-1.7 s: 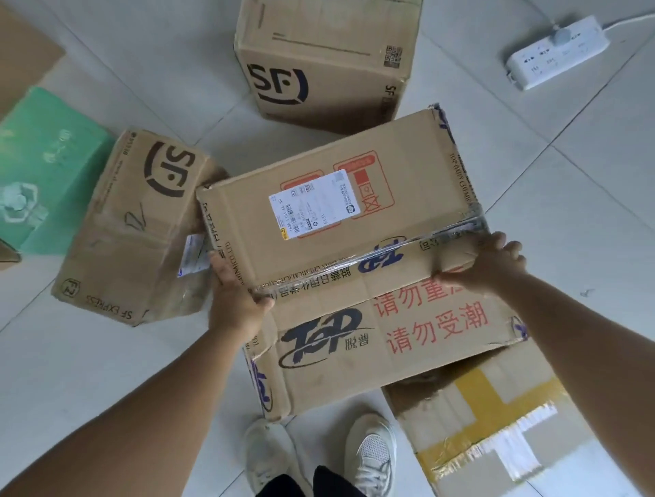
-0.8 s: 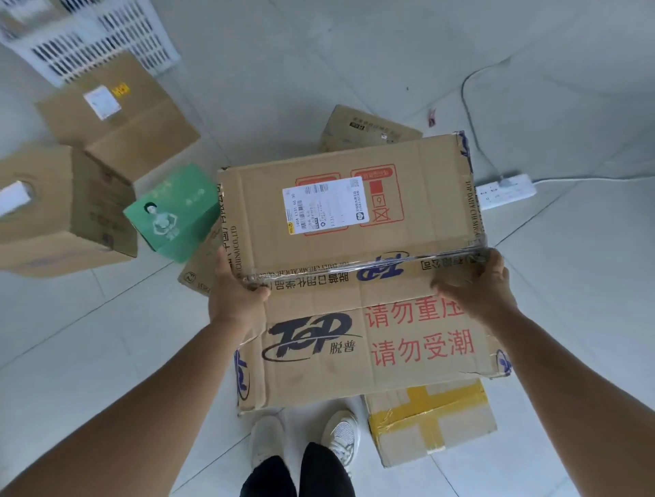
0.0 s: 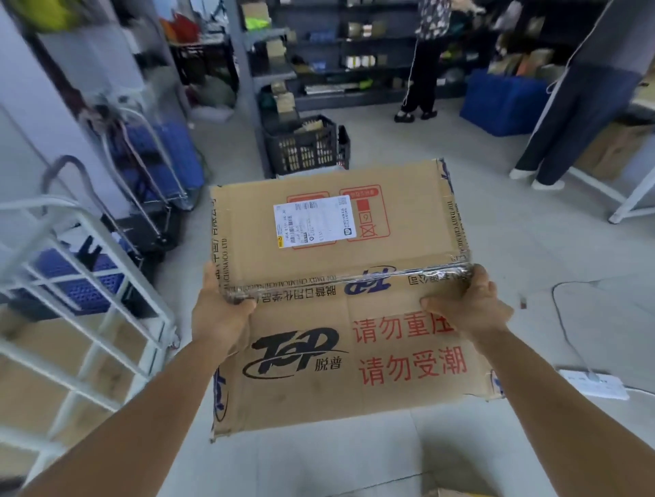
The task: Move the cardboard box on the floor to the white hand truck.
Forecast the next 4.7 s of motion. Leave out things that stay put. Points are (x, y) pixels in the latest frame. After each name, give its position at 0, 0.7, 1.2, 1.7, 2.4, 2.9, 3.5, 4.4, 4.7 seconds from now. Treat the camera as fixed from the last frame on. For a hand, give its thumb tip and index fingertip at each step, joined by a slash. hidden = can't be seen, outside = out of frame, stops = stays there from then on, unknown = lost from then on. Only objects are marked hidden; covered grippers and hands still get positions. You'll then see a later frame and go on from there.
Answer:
large TOP cardboard box with red Chinese text: (348, 297) outside hidden hidden outside outside outside outside outside
left hand: (255, 301)/(225, 259) outside unknown
right hand: (424, 300)/(465, 269) (184, 207)/(229, 157) outside outside outside outside outside outside outside

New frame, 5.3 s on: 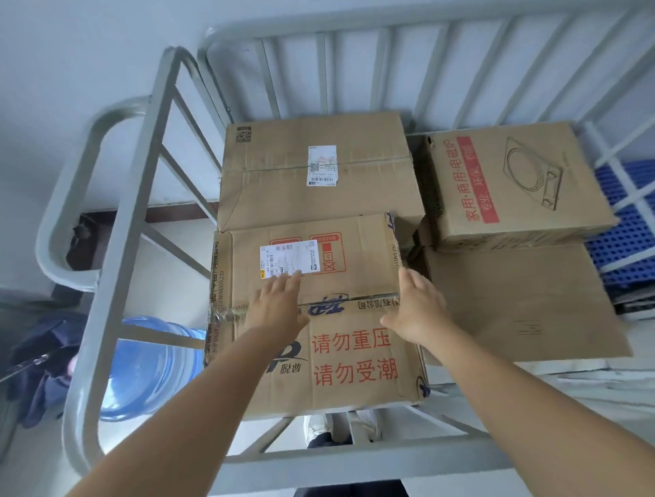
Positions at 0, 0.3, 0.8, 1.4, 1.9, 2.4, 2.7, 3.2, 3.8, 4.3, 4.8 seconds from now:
large TOP cardboard box with red Chinese text: (315, 313) (379, 290) stops
left hand: (309, 311)/(295, 263) (378, 303)/(379, 246) (559, 448)/(608, 367) outside outside outside outside outside outside outside outside
right hand: (378, 313)/(400, 262) (428, 316)/(467, 257) outside outside unknown

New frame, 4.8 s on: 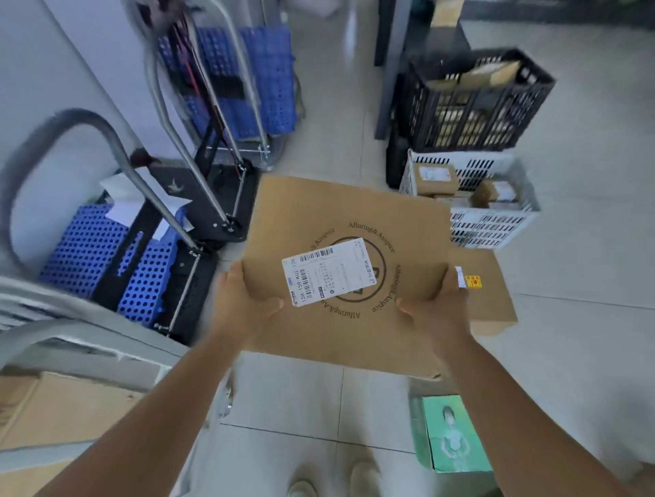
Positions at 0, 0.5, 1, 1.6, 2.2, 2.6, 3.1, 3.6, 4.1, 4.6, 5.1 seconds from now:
cardboard box with round logo and white label: (348, 275) (238, 145) hidden outside outside outside outside outside outside outside hidden
left hand: (279, 297)/(247, 259) (39, 217)/outside unknown
right hand: (394, 299)/(440, 267) (340, 133)/(435, 34) unknown

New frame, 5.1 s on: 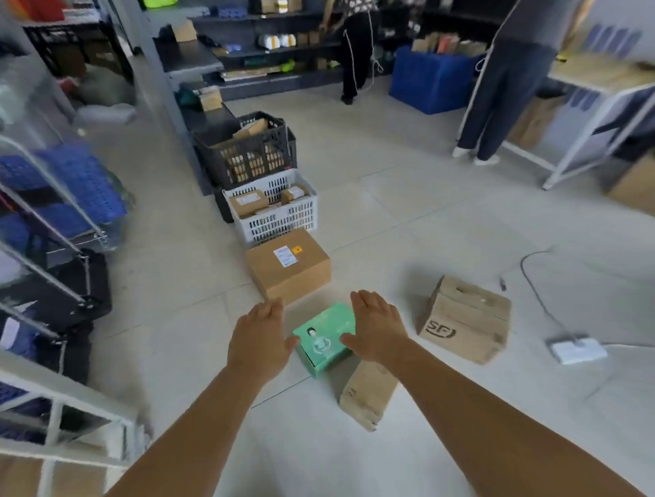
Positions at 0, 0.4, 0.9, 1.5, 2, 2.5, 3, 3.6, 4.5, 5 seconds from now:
SF cardboard box with QR code: (467, 319) (467, 319) (467, 319) (467, 319) (465, 324) (463, 325) (460, 277) (416, 198) (78, 280) hidden
left hand: (300, 326)/(280, 290) (439, 328)/(423, 291) (465, 287)/(454, 262) (465, 281)/(453, 264) (451, 310)/(436, 295) (446, 313)/(432, 297) (441, 275)/(429, 255) (399, 214)/(367, 183) outside unknown
right hand: (339, 329)/(353, 286) (484, 344)/(505, 310) (519, 314)/(545, 299) (514, 300)/(531, 295) (488, 329)/(508, 327) (483, 329)/(504, 325) (488, 288)/(511, 277) (468, 213)/(495, 187) (249, 292)/(226, 192) unknown

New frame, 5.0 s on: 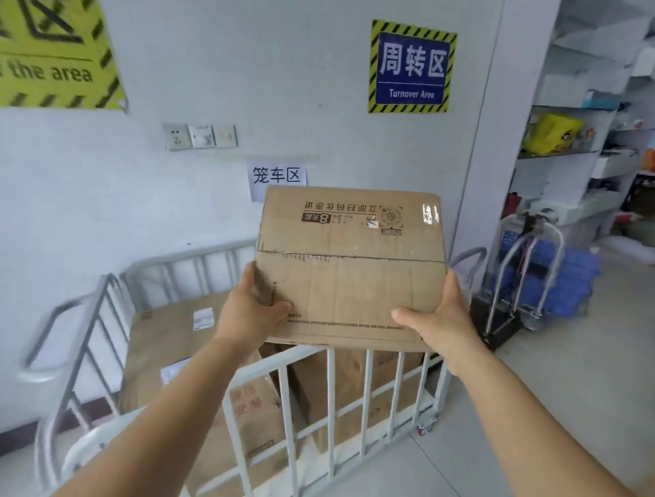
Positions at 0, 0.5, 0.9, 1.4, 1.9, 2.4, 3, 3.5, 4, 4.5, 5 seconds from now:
SF cardboard box with QR code: (351, 266) (209, 281) (177, 313) (187, 362) (189, 364) (195, 355) stops
left hand: (288, 306)/(258, 262) (142, 313)/(109, 285) (135, 327)/(95, 317) (141, 365)/(108, 358) (144, 370)/(109, 357) (224, 330)/(221, 300) (391, 354)/(395, 320) (550, 418)/(552, 381) (622, 401)/(627, 380) outside outside
right hand: (391, 313)/(434, 270) (232, 297)/(273, 260) (202, 304)/(230, 281) (206, 347)/(229, 327) (205, 349)/(233, 325) (244, 326)/(265, 299) (415, 367)/(443, 349) (612, 458)/outside outside outside outside

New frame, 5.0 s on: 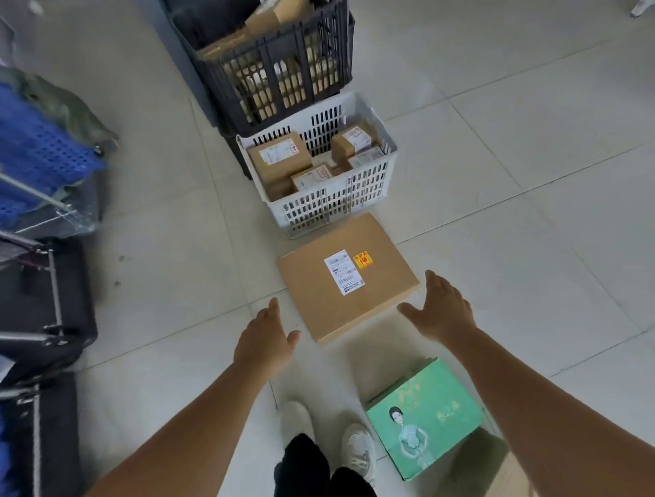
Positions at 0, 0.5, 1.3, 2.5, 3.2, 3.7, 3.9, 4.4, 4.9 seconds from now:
cardboard box with yellow fragile sticker: (348, 276) (347, 277) (341, 297) (59, 489) hidden hidden hidden hidden hidden
left hand: (297, 325)/(271, 291) (311, 308)/(287, 288) (301, 318)/(276, 302) unknown
right hand: (400, 300)/(430, 267) (384, 286)/(406, 264) (371, 311)/(393, 294) outside unknown

